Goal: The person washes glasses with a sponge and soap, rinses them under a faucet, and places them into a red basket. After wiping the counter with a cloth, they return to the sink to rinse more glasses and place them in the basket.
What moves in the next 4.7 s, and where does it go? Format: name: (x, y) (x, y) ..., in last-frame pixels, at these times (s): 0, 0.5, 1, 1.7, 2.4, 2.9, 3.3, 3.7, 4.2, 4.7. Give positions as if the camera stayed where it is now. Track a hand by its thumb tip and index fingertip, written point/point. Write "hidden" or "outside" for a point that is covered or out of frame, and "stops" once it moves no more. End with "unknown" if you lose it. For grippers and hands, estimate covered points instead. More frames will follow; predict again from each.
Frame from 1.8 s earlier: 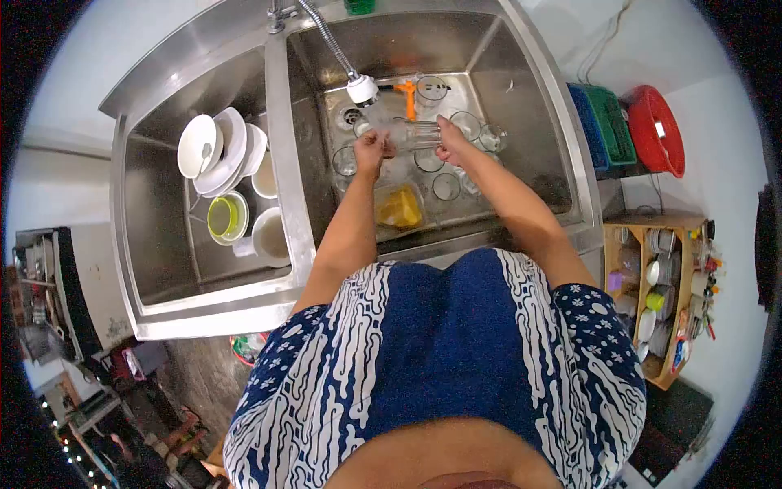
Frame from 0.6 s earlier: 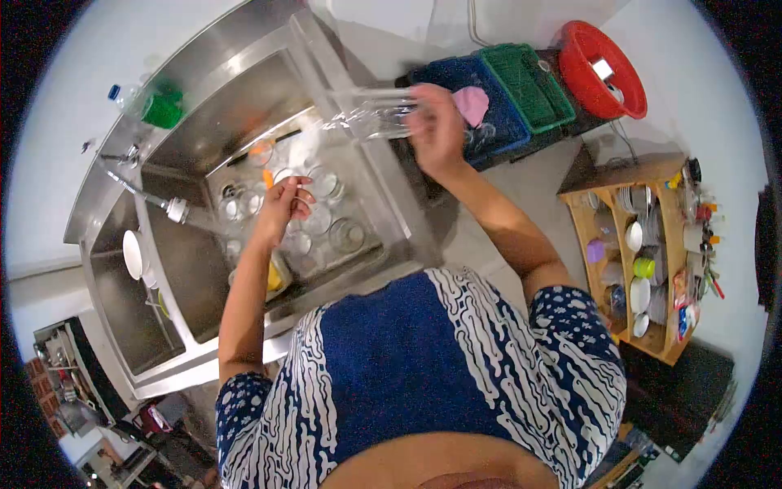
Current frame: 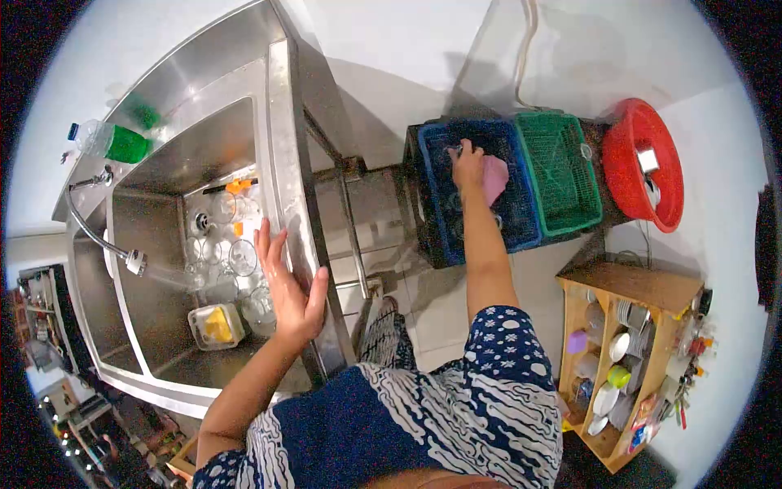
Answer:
tall clear drinking glass: (456, 154) (436, 147) (436, 147) (436, 147) hidden hidden hidden hidden hidden hidden
pink cloth: (494, 178) (477, 180) (502, 185) (450, 218) (369, 270) hidden hidden hidden hidden hidden
flexible faucet with white spray head: (136, 262) (136, 262) (136, 262) (136, 262) (136, 262) (136, 262) (136, 262) (131, 226) (139, 230) (153, 217)
left hand: (310, 267)/(273, 230) (329, 229)/(308, 190) (326, 224)/(307, 185) (316, 216)/(292, 181) (159, 256)/(158, 255) (184, 243)/(190, 244) (170, 243)/(189, 253) (169, 235)/(188, 241) (171, 230)/(194, 226) (199, 257)/(209, 252)
right hand: (450, 145)/(464, 137) (462, 175)/(472, 173) (507, 199)/(513, 192) (432, 236)/(442, 221) (212, 268)/(210, 236) (207, 264)/(206, 231) (167, 232)/(177, 238) (140, 207)/(147, 195) (143, 222)/(150, 210) (153, 212)/(161, 198)

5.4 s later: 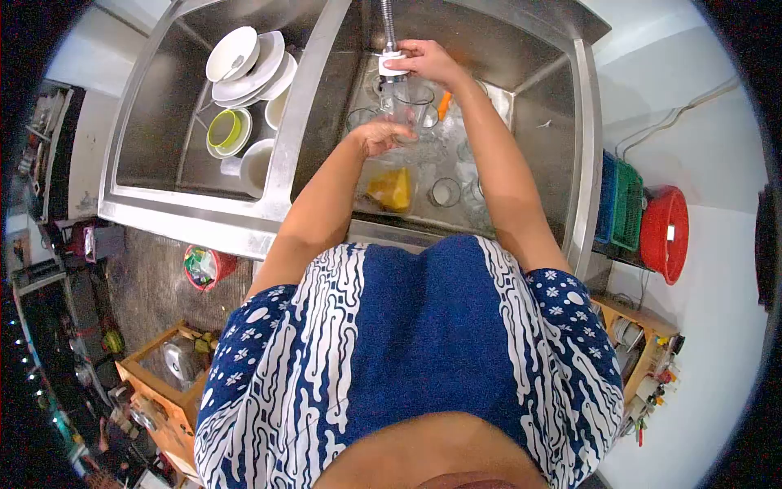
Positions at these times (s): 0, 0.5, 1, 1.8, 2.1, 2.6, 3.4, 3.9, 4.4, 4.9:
clear drinking glass: (409, 110) (387, 136) (402, 121) (410, 123) (398, 121) (394, 124) (404, 121) (398, 124) (363, 101) (265, 201)
flexible faucet with white spray head: (392, 65) (410, 62) (393, 59) stops
left hand: (416, 134)/(414, 113) (411, 125)/(399, 138) (402, 110)/(410, 119) (403, 114)/(421, 129) (383, 97)/(411, 121) (387, 105)/(403, 128) (400, 108)/(408, 117) (397, 104)/(383, 106) (369, 118)/(345, 91) (276, 209)/(244, 207)
right hand: (392, 62)/(393, 49) (404, 58)/(402, 48) (398, 98)/(403, 82) (402, 102)/(405, 96) (391, 97)/(406, 94) (392, 107)/(392, 110) (418, 95)/(419, 112) (417, 104)/(402, 117) (378, 86)/(364, 105) (357, 83)/(355, 93)

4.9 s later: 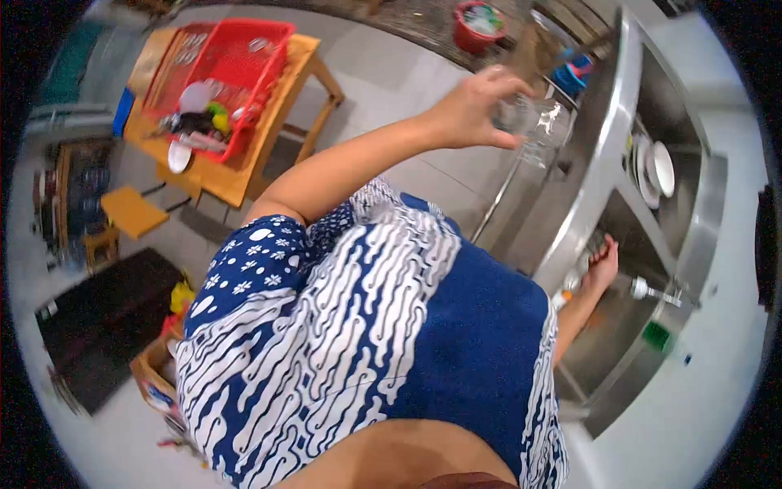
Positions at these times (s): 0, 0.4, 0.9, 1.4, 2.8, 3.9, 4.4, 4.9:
clear drinking glass: (533, 123) (268, 77) (317, 2) (335, 3) hidden hidden hidden hidden
clear drinking glass: hidden hidden hidden hidden hidden (606, 298) (612, 306) (615, 312)
left hand: (520, 134)/(530, 95) (287, 62)/(266, 46) (308, 3)/outside (330, 3)/outside (639, 290)/(644, 282) (642, 302)/(628, 292) (633, 294)/(614, 299) (635, 307)/(618, 312)
right hand: (616, 241)/(606, 233) (617, 240)/(614, 246) (612, 287)/(604, 294) (621, 305)/(610, 312) (595, 278)/(610, 304) (619, 319)/(613, 312) (625, 318)/(620, 318) (630, 329)/(619, 326)

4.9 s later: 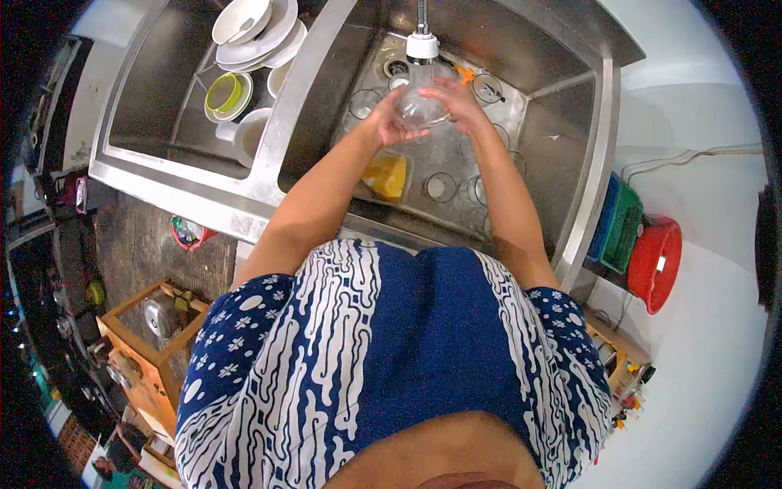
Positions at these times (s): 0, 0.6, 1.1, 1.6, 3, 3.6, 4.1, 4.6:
left hand: (404, 86)/(422, 98) (404, 85)/(417, 94) (399, 87)/(422, 107) (395, 75)/(415, 90) (405, 75)/(406, 71) (415, 74)/(408, 63) (417, 79)/(412, 65) (408, 75)/(404, 64)
right hand: (423, 89)/(437, 83) (407, 100)/(400, 109) (411, 96)/(404, 97) (418, 86)/(404, 89) (414, 110)/(422, 107) (417, 113)/(415, 106) (420, 114)/(417, 106) (410, 114)/(407, 106)

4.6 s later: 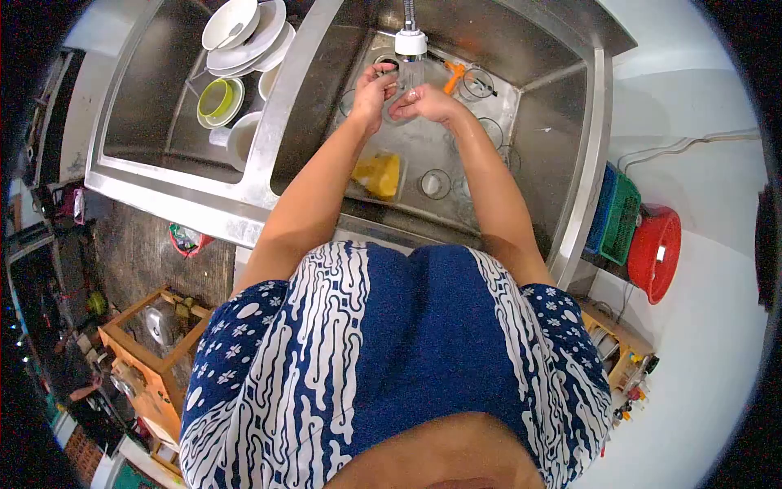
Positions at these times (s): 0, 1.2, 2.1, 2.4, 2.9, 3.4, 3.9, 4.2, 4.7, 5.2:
clear drinking glass: (398, 100) (398, 100) (398, 102) (398, 102) (397, 99) (394, 96) (399, 106) (403, 96) (410, 93) (420, 118)
left hand: (394, 75)/(391, 65) (393, 76)/(392, 66) (395, 76)/(395, 67) (396, 75)/(395, 67) (395, 76)/(395, 67) (390, 75)/(389, 66) (396, 79)/(400, 88) (398, 73)/(411, 86) (392, 66)/(409, 78) (437, 126)/(401, 95)
right hand: (398, 114)/(396, 107) (400, 109)/(400, 102) (400, 110)/(398, 104) (404, 112)/(403, 105) (400, 113)/(397, 107) (401, 114)/(398, 106) (401, 92)/(398, 91) (411, 120)/(398, 106) (410, 106)/(411, 106) (438, 105)/(419, 111)

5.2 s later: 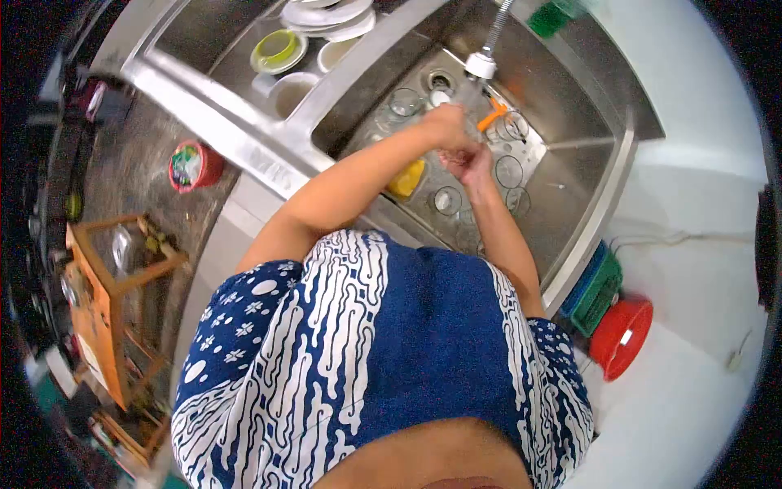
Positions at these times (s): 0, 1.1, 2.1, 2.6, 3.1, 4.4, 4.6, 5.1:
clear drinking glass: (462, 137) (200, 310) (177, 318) hidden hidden hidden hidden hidden
left hand: (478, 148)/(454, 111) (214, 284)/(192, 303) (176, 305)/(169, 326) (188, 179)/(159, 176) (600, 143)/(607, 130) (583, 138)/(582, 170) (581, 145)/(581, 172) (576, 148)/(571, 169)
right hand: (479, 133)/(461, 132) (473, 83)/(479, 84) (593, 138)/(582, 147) (591, 144)/(591, 139) (561, 170)/(563, 158) (593, 153)/(591, 151) (587, 150)/(589, 155) (588, 151)/(586, 159)

